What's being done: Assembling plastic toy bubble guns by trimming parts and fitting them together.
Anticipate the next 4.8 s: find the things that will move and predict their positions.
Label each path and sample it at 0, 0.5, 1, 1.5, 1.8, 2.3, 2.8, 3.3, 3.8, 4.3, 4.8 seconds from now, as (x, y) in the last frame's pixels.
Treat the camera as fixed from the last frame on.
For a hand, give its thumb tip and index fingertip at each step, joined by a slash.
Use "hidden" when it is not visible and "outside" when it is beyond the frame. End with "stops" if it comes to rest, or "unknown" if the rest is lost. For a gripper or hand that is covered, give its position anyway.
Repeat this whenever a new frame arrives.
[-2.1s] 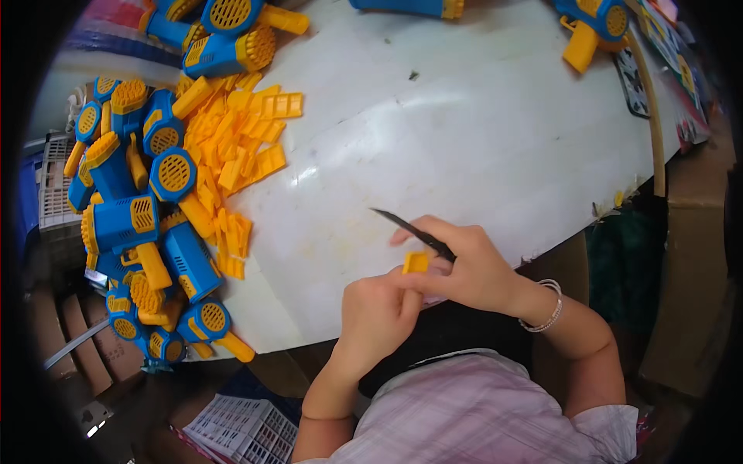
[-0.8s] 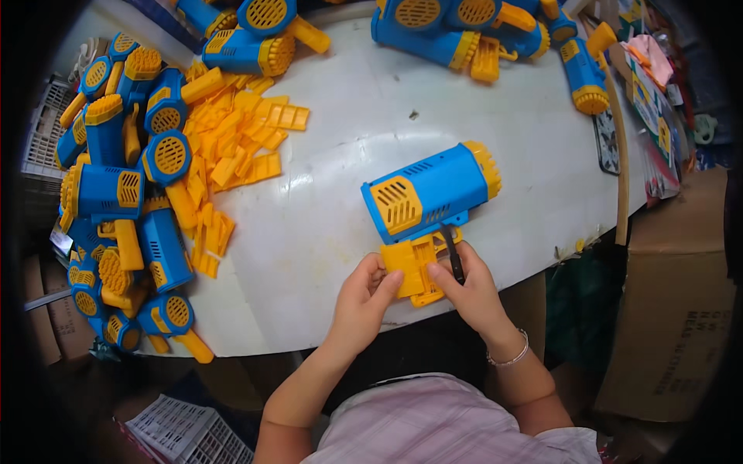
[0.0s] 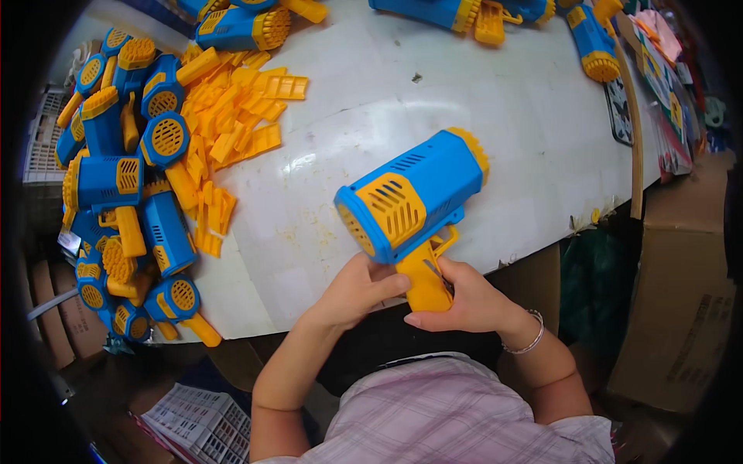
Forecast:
black trimming knife: (439, 260) (423, 284) (417, 294) (488, 215) (437, 218) (413, 225) (388, 195) (384, 215) (376, 242) (393, 228) (368, 255)
yellow plastic handle cover: (425, 282) (421, 271) (414, 268) hidden hidden hidden hidden hidden hidden hidden hidden
blue and yellow bubble gun: (412, 200) (412, 198) (403, 192) (86, 127) (58, 157) (67, 141) stops
yellow plastic handle cover: hidden hidden hidden hidden hidden hidden (356, 245) (358, 277) (344, 242) (341, 252) (348, 249)
left hand: (409, 279)/(416, 242) (406, 270)/(415, 249) (405, 276)/(411, 256) (103, 201)/(91, 191) (54, 190)/(47, 194) (254, 168)/(232, 143) (368, 266)/(360, 229) (358, 279)/(359, 241) (341, 239)/(355, 251) (338, 244)/(349, 267) (342, 245)/(351, 269)
right hand: (411, 327)/(409, 281) (411, 301)/(413, 277) (406, 303)/(414, 263) (469, 232)/(462, 234) (425, 240)/(422, 244) (418, 246)/(403, 239) (383, 237)/(378, 219) (375, 240)/(384, 271) (392, 255)/(396, 248) (400, 245)/(408, 238) (392, 265)/(402, 264)

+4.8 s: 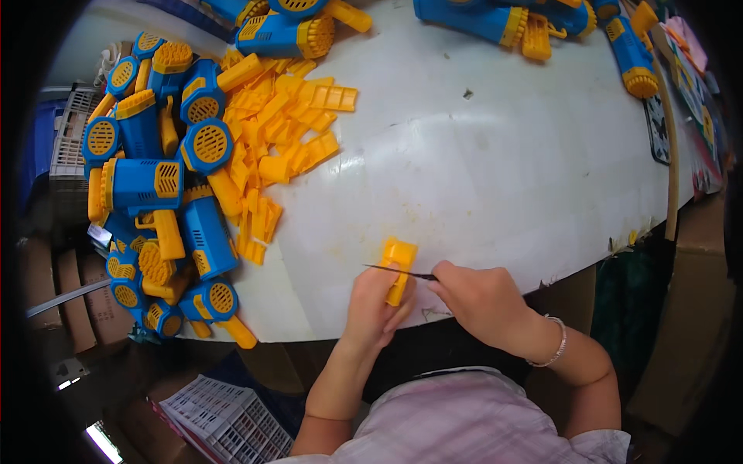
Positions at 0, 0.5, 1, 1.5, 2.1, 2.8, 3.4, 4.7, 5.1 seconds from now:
black trimming knife: (416, 275) (432, 256) (437, 232) (427, 274) (440, 226) (423, 260) (445, 214) (443, 215) (420, 254)
yellow plastic handle cover: (397, 269) (394, 265) (391, 271) (387, 269) (383, 272) (385, 271) (396, 277) (417, 267) (411, 265)
left hand: (391, 265)/(399, 288) (389, 263)/(398, 285) (383, 265)/(394, 283) (385, 264)/(392, 282) (376, 261)/(388, 279) (384, 264)/(391, 284) (392, 264)/(395, 293) (419, 271)/(427, 280) (410, 269)/(417, 274)
right hand: (438, 286)/(448, 285) (437, 274)/(452, 271) (448, 261)/(463, 263) (439, 290)/(455, 290) (456, 253)/(473, 256) (445, 263)/(460, 266) (461, 235)/(473, 236) (454, 235)/(472, 241) (437, 266)/(455, 274)

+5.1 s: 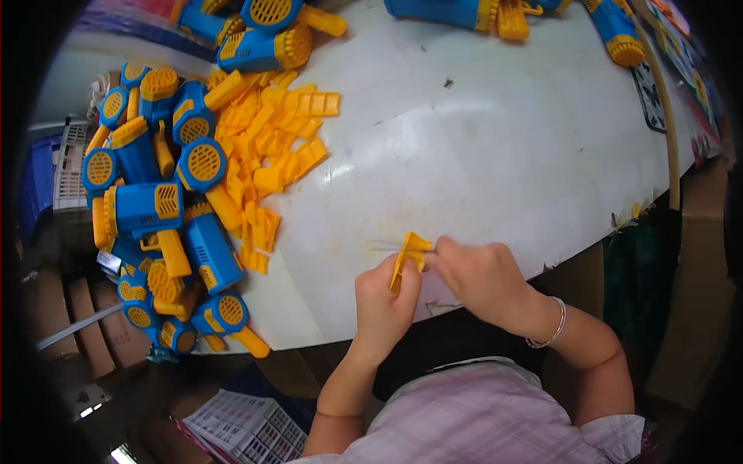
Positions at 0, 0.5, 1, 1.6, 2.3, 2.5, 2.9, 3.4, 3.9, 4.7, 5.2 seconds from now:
black trimming knife: (416, 247) (435, 218) (424, 242) (436, 214) (428, 223) (429, 211) (431, 218) (499, 12) (513, 246) (513, 207) (489, 267)
yellow plastic handle cover: (409, 259) (408, 267) (404, 265) (407, 264) (400, 270) (400, 270) (397, 273) (349, 260) (458, 224) (481, 218) (470, 272)
blue and yellow bubble gun: (442, 9) (442, 9) (442, 9) (442, 9) (442, 9) (442, 9) (442, 9) (444, 13) (538, 144) (537, 152) (455, 194)
left hand: (408, 263)/(415, 267) (409, 270)/(411, 271) (406, 265)/(405, 263) (405, 268)/(413, 272) (400, 267)/(411, 277) (401, 268)/(411, 274) (398, 269)/(411, 272) (348, 256)/(364, 239) (448, 229)/(453, 226) (474, 212)/(467, 219) (457, 277)/(471, 247)
right hand: (434, 258)/(453, 264) (446, 251)/(462, 255) (446, 245)/(465, 249) (454, 232)/(471, 237) (442, 235)/(461, 239) (446, 232)/(459, 230) (401, 249)/(405, 246) (489, 35)/(509, 12) (498, 236)/(524, 207) (502, 213)/(489, 205) (462, 305)/(461, 288)

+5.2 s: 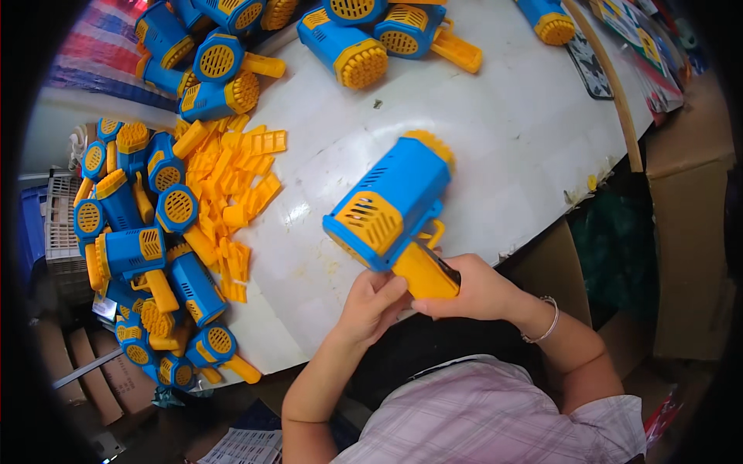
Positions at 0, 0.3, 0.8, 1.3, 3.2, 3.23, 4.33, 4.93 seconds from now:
black trimming knife: (443, 267) (430, 297) (424, 298) (472, 218) (383, 235) (383, 240) (362, 276) (375, 255)
yellow plastic handle cover: (424, 274) (426, 274) (425, 277) (164, 310) hidden hidden hidden hidden
blue and yellow bubble gun: (391, 203) (392, 207) (396, 208) (99, 278) (108, 307) stops
yellow plastic handle cover: hidden hidden hidden hidden (366, 271) (364, 269) (363, 280) (352, 287)
left hand: (405, 280)/(422, 251) (410, 283)/(412, 262) (410, 278)/(416, 258) (161, 318)/(148, 308) (385, 292)/(385, 286) (381, 287)/(380, 282) (363, 291)/(358, 280) (351, 285)/(348, 280)
right hand: (421, 306)/(421, 290) (422, 306)/(426, 278) (420, 304)/(429, 280) (456, 232)/(455, 250) (387, 249)/(385, 243) (386, 258)/(384, 252) (386, 277)/(401, 278) (387, 277)/(404, 276)

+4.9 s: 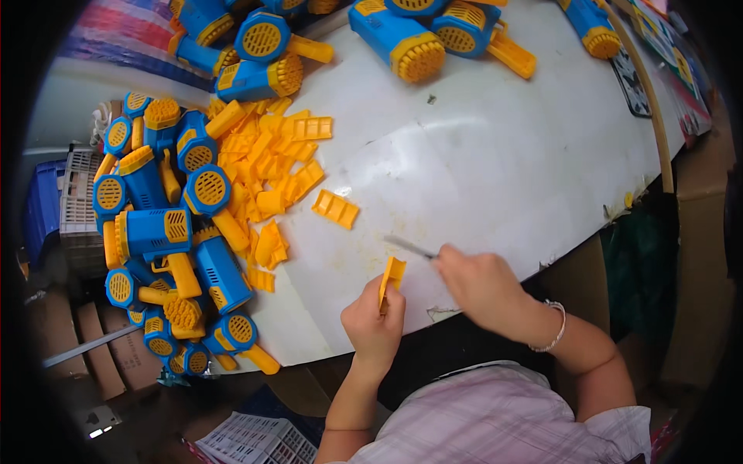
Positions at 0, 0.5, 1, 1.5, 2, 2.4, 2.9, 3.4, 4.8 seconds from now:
black trimming knife: (418, 249) (398, 265) (396, 257) (422, 230) (420, 245) (434, 247) (405, 274) (418, 271) (419, 264)
right hand: (429, 272)/(446, 273) (424, 268)/(441, 268) (420, 270)/(437, 271) (434, 265)/(446, 265) (439, 265)/(453, 267) (421, 271)/(416, 258) (426, 280)/(440, 277) (432, 266)/(447, 267) (432, 270)/(451, 270)

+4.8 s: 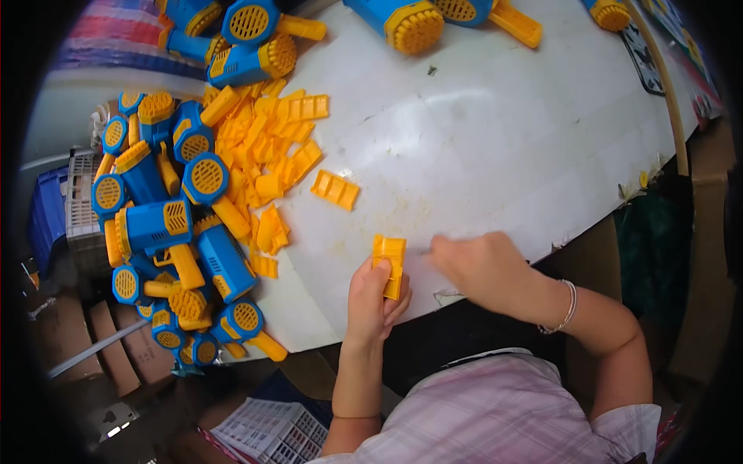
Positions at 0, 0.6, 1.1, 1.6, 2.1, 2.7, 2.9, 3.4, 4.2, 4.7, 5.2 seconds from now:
black trimming knife: (423, 251) (416, 249) (424, 223) (415, 247) (522, 27) (498, 214) (496, 238) (481, 275) (470, 264) (494, 202) (484, 196)
yellow plastic handle cover: (388, 264) (387, 268) (390, 262) (378, 258) (397, 242) (461, 246) (474, 249) (465, 273) (457, 271) hidden hidden
blue and yellow bubble gun: (463, 7) (463, 7) (463, 7) (463, 7) (471, 5) (453, 156) (453, 170) (426, 201) (417, 198) (88, 298) (87, 254)
left hand: (381, 261)/(395, 273) (380, 259)/(395, 271) (386, 260)/(397, 276) (356, 255)/(381, 239) (388, 250)/(381, 229) (450, 245)/(444, 233) (460, 257)/(451, 233) (452, 275)/(457, 238) (447, 274)/(453, 250) (121, 301)/(116, 299) (141, 269)/(126, 269)
right hand: (436, 257)/(456, 257) (437, 250)/(456, 251) (435, 239)/(443, 232) (402, 256)/(391, 248) (506, 55)/(517, 45) (482, 243)/(475, 230) (466, 287)/(469, 242) (464, 300)/(468, 267) (455, 293)/(454, 265) (493, 218)/(489, 231) (482, 221)/(475, 219)

